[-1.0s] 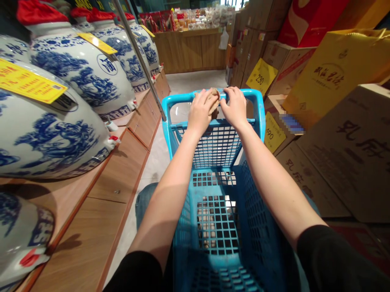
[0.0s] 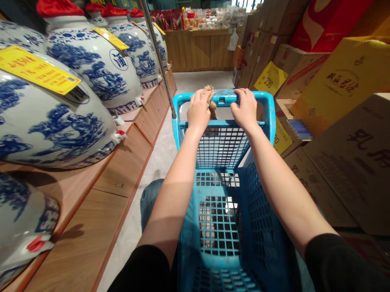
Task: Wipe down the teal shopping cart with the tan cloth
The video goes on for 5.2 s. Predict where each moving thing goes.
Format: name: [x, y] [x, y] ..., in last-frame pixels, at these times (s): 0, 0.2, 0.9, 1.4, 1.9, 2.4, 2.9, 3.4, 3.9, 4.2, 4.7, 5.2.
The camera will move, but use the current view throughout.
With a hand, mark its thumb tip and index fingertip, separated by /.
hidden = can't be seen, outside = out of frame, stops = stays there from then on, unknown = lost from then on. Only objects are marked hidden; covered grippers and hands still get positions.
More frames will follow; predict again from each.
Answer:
tan cloth: [210, 97] [199, 97] [215, 96] [211, 95] [224, 98] [222, 97] [207, 93] [201, 98] [216, 97] [218, 97] [205, 97] [208, 97]
left hand: [207, 104]/[214, 92] [202, 103]/[208, 90] [212, 105]/[220, 93] [210, 103]/[216, 87] [218, 107]/[227, 95] [214, 106]/[225, 94] [202, 104]/[209, 91] [201, 103]/[203, 91] [213, 106]/[224, 93] [213, 105]/[219, 91] [219, 105]/[225, 93] [227, 105]/[227, 92]

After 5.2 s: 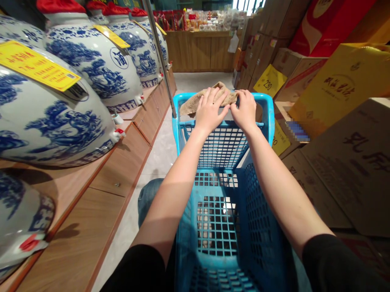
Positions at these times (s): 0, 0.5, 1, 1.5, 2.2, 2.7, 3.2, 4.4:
tan cloth: [208, 97] [213, 93] [215, 93] [211, 74] [220, 99] [217, 97] [197, 87] [218, 90]
left hand: [227, 106]/[227, 93] [219, 97]/[218, 91] [221, 99]/[221, 92] [214, 88]/[211, 73] [217, 98]/[220, 92] [221, 100]/[218, 92] [204, 98]/[211, 85] [225, 100]/[227, 98]

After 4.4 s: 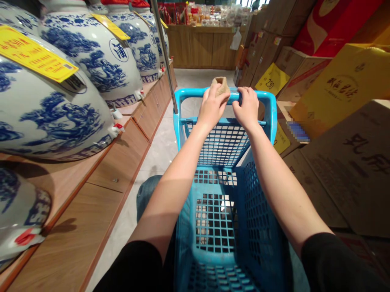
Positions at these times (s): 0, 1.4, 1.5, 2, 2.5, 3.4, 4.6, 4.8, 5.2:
tan cloth: [220, 87] [216, 85] [219, 83] [195, 118] [194, 112] [205, 122] [215, 131] [220, 137] [241, 135]
left hand: [227, 97]/[229, 95] [210, 101]/[220, 79] [212, 99]/[221, 73] [192, 126]/[195, 112] [189, 121]/[197, 109] [198, 135]/[207, 119] [218, 135]/[221, 117] [226, 140]/[224, 117] [210, 138]/[214, 128]
right hand: [235, 103]/[233, 90] [235, 99]/[232, 88] [234, 98]/[230, 88] [227, 86]/[221, 84] [228, 125]/[220, 117] [222, 141]/[218, 121] [216, 146]/[210, 124] [223, 140]/[215, 127] [241, 139]/[239, 130]

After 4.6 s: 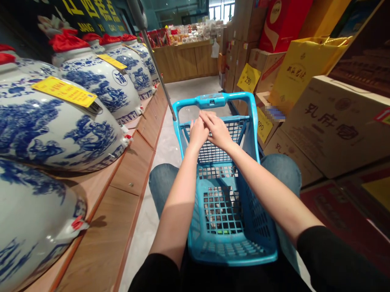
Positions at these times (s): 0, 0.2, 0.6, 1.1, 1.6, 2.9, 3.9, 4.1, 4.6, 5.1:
tan cloth: [204, 122] [208, 125] [224, 121] [222, 121] [221, 122] [220, 122] [219, 124] [223, 122] [222, 123] [218, 125]
left hand: [207, 124]/[207, 111] [213, 127]/[209, 110] [202, 128]/[203, 120] [202, 128]/[204, 120] [202, 128]/[204, 120] [199, 129]/[201, 120] [194, 131]/[196, 123] stops
right hand: [206, 132]/[199, 116] [211, 126]/[203, 118] [225, 124]/[222, 117] [222, 124]/[221, 118] [223, 124]/[220, 118] [220, 124]/[217, 119] [219, 125]/[215, 119] [222, 125]/[220, 118] [222, 125]/[219, 118] [218, 128]/[213, 121]

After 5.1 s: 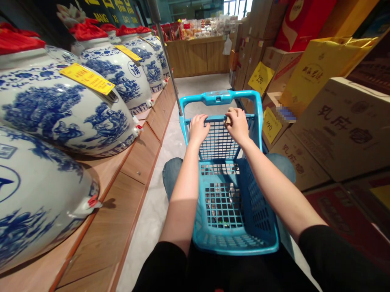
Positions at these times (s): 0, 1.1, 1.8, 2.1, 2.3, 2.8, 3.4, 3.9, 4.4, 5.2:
tan cloth: [229, 120] [238, 116] [236, 117] [233, 118] [237, 117] [236, 117] [229, 118] [234, 118] [231, 116] [239, 116]
right hand: [228, 123]/[223, 116] [237, 120]/[232, 114] [236, 121]/[230, 114] [235, 121]/[228, 115] [237, 120]/[231, 113] [237, 120]/[231, 114] [232, 122]/[224, 116] [234, 121]/[227, 115] [232, 122]/[224, 116] [238, 120]/[232, 113]

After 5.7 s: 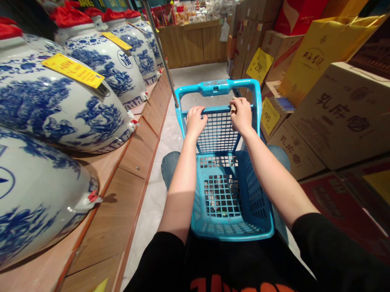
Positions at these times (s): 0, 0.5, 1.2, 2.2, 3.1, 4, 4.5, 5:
tan cloth: [233, 108] [236, 107] [228, 108] [227, 109] [224, 111] [227, 112] [226, 113] [224, 117]

